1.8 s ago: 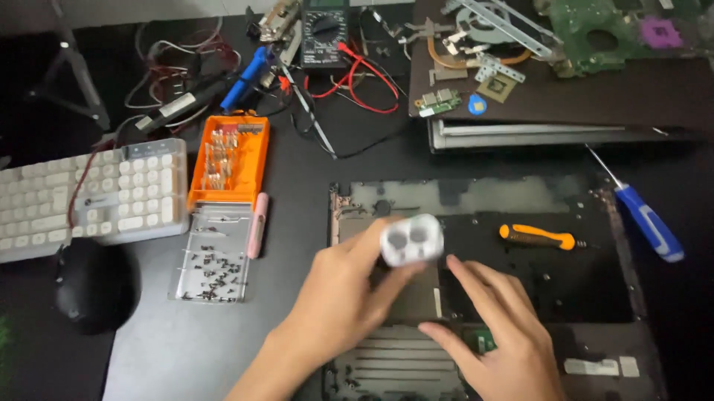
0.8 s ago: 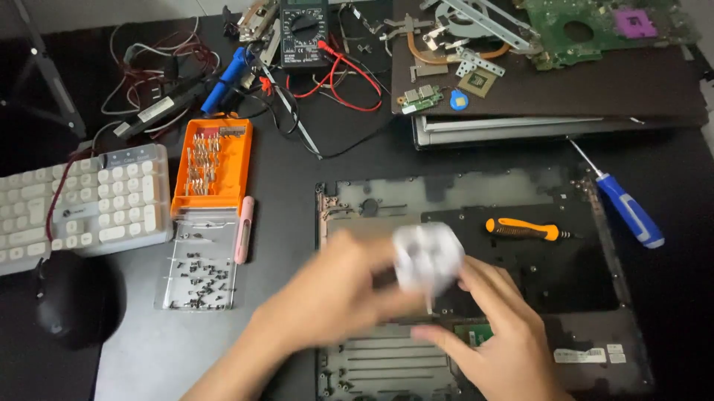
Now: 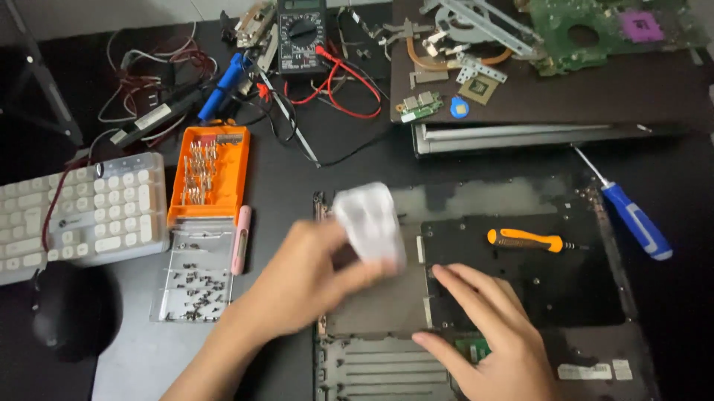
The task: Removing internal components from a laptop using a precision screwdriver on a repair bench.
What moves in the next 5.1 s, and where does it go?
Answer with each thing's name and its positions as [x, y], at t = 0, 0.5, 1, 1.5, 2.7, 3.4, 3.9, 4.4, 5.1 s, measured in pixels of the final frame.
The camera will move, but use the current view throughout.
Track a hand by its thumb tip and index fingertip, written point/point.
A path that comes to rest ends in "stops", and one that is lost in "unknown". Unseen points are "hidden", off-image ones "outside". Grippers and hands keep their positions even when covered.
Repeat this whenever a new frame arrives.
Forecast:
white cleaning brush tool: [370, 227] [317, 267] [346, 317] [396, 301] [469, 308] [511, 286] [507, 278] [506, 281] [520, 287]
left hand: [389, 265]/[382, 250] [344, 302]/[340, 279] [376, 327]/[371, 305] [411, 316]/[407, 286] [425, 343]/[399, 264] [398, 346]/[391, 247] [380, 343]/[366, 285] [385, 337]/[361, 291] [370, 284]/[358, 245]
right hand: [418, 334]/[435, 271] [418, 329]/[433, 272] [418, 337]/[433, 274] [412, 354]/[435, 275] [479, 334]/[499, 280] [533, 300]/[550, 273] [526, 310]/[541, 283] [521, 305]/[527, 285] [525, 304]/[527, 287]

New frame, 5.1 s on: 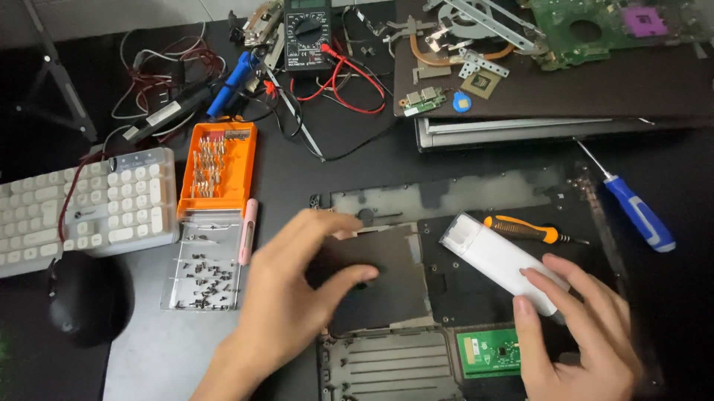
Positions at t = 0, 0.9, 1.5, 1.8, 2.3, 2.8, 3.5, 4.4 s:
square metal plate with round hole: [377, 283] [408, 330] [409, 335] [411, 341] [407, 334] [412, 286] [414, 301] [414, 299]
left hand: [375, 270]/[363, 232] [396, 303]/[389, 317] [397, 310]/[390, 324] [402, 317]/[396, 334] [385, 309]/[384, 300] [449, 338]/[443, 362] [453, 349]/[440, 364] [454, 349]/[430, 360]
right hand: [527, 291]/[529, 275] [459, 333]/[455, 352] [469, 341]/[463, 353] [463, 341]/[457, 352] [471, 350]/[473, 378] [460, 336]/[453, 359] [465, 342]/[465, 377] [463, 349]/[464, 368]

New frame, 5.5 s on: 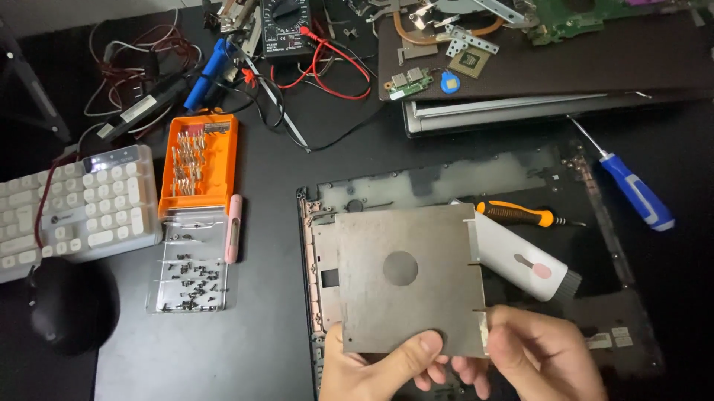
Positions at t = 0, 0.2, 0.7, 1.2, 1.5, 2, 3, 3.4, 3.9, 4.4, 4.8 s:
square metal plate with round hole: [411, 280] [409, 280] [405, 285] [374, 281] [355, 290] [359, 277] [370, 270] [371, 271] [370, 271] stops
left hand: [440, 333]/[439, 350] [433, 330]/[437, 344] [441, 337]/[439, 351] [412, 339]/[407, 345] [377, 339]/[387, 356] [315, 312]/[315, 309] [339, 301]/[315, 266] [345, 298]/[317, 268] [328, 295]/[323, 276] [330, 298]/[323, 289] [323, 280]/[320, 258]
right hand: [487, 332]/[466, 370] [472, 332]/[468, 372] [466, 330]/[455, 342] [436, 327]/[448, 370] [413, 337]/[429, 377] [427, 317]/[434, 361] [469, 301]/[452, 304] [444, 309]/[435, 296] [423, 324]/[420, 293] [416, 320]/[415, 291] [418, 310]/[408, 280]

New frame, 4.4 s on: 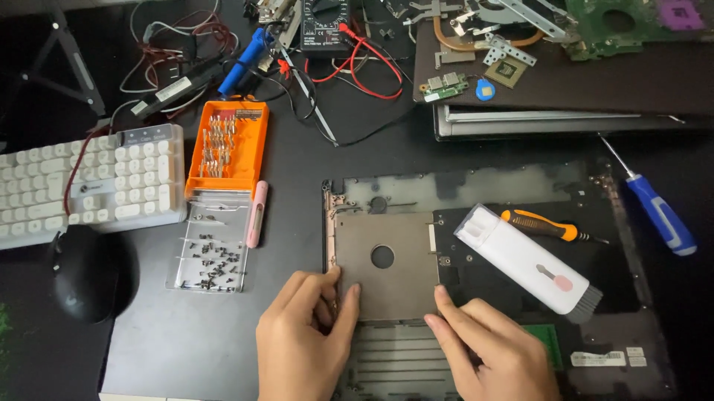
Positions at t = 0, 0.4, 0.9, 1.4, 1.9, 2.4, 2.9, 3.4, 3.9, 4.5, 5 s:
square metal plate with round hole: [386, 267] [385, 269] [404, 272] [414, 292] [387, 273] stops
small clear spray bottle: hidden hidden hidden hidden hidden outside outside [326, 307] [400, 314] [367, 289] [334, 306]
left hand: [351, 290]/[345, 281] [347, 271]/[345, 250] [389, 270]/[415, 232] [409, 263]/[424, 215] [302, 306]/[305, 262] outside outside [304, 329]/[322, 301] [397, 323]/[401, 310] [357, 294]/[385, 273] [349, 282]/[365, 268]
right hand: [435, 320]/[436, 291] [438, 310]/[430, 280] [448, 302]/[434, 273] [445, 305]/[435, 275] [436, 305]/[426, 281] [483, 327]/[469, 288] [483, 319]/[470, 289] [449, 319]/[429, 307] [457, 313]/[448, 292] [455, 311]/[444, 296] [456, 312]/[444, 298]

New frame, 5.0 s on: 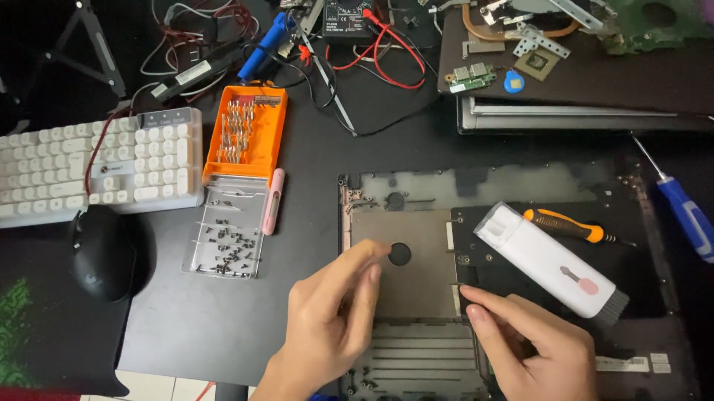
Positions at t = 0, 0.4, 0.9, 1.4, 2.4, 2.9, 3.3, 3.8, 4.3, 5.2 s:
small clear spray bottle: [350, 296] [334, 297] [314, 297] [296, 297] [303, 242] [307, 214] [288, 234] [283, 236] [278, 237] [345, 202]
left hand: [368, 272]/[384, 259] [365, 282]/[382, 274] [347, 282]/[364, 267] [305, 278]/[317, 266] [339, 243]/[357, 229] [310, 206]/[328, 189] [296, 226]/[306, 213] [277, 235]/[286, 214] [285, 232]/[295, 212] [353, 199]/[364, 180]

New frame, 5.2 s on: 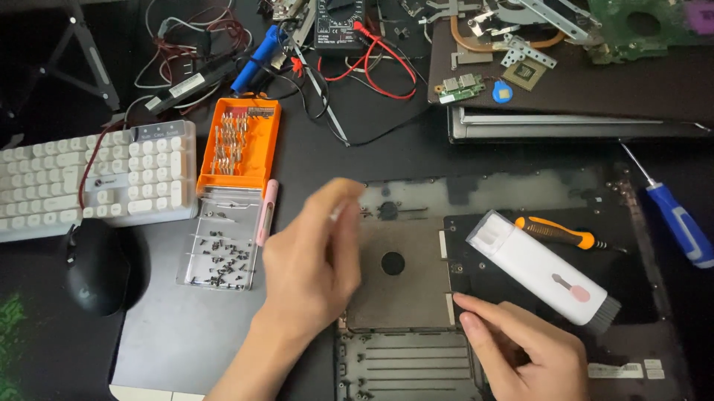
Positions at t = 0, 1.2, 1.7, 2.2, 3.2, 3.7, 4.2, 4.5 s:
small clear spray bottle: [336, 213] [290, 124] [291, 131] stops
orange and black precision screwdriver: [557, 232] [557, 232] [557, 232] [557, 232] [605, 264] [392, 351] [378, 337] [380, 326]
left hand: [344, 210]/[354, 191] [297, 128]/[297, 129] [305, 142]/[278, 107] [278, 212]/[210, 138] [375, 317]/[380, 276] [403, 342]/[412, 340] [383, 318]/[392, 310] [375, 324]/[396, 317]

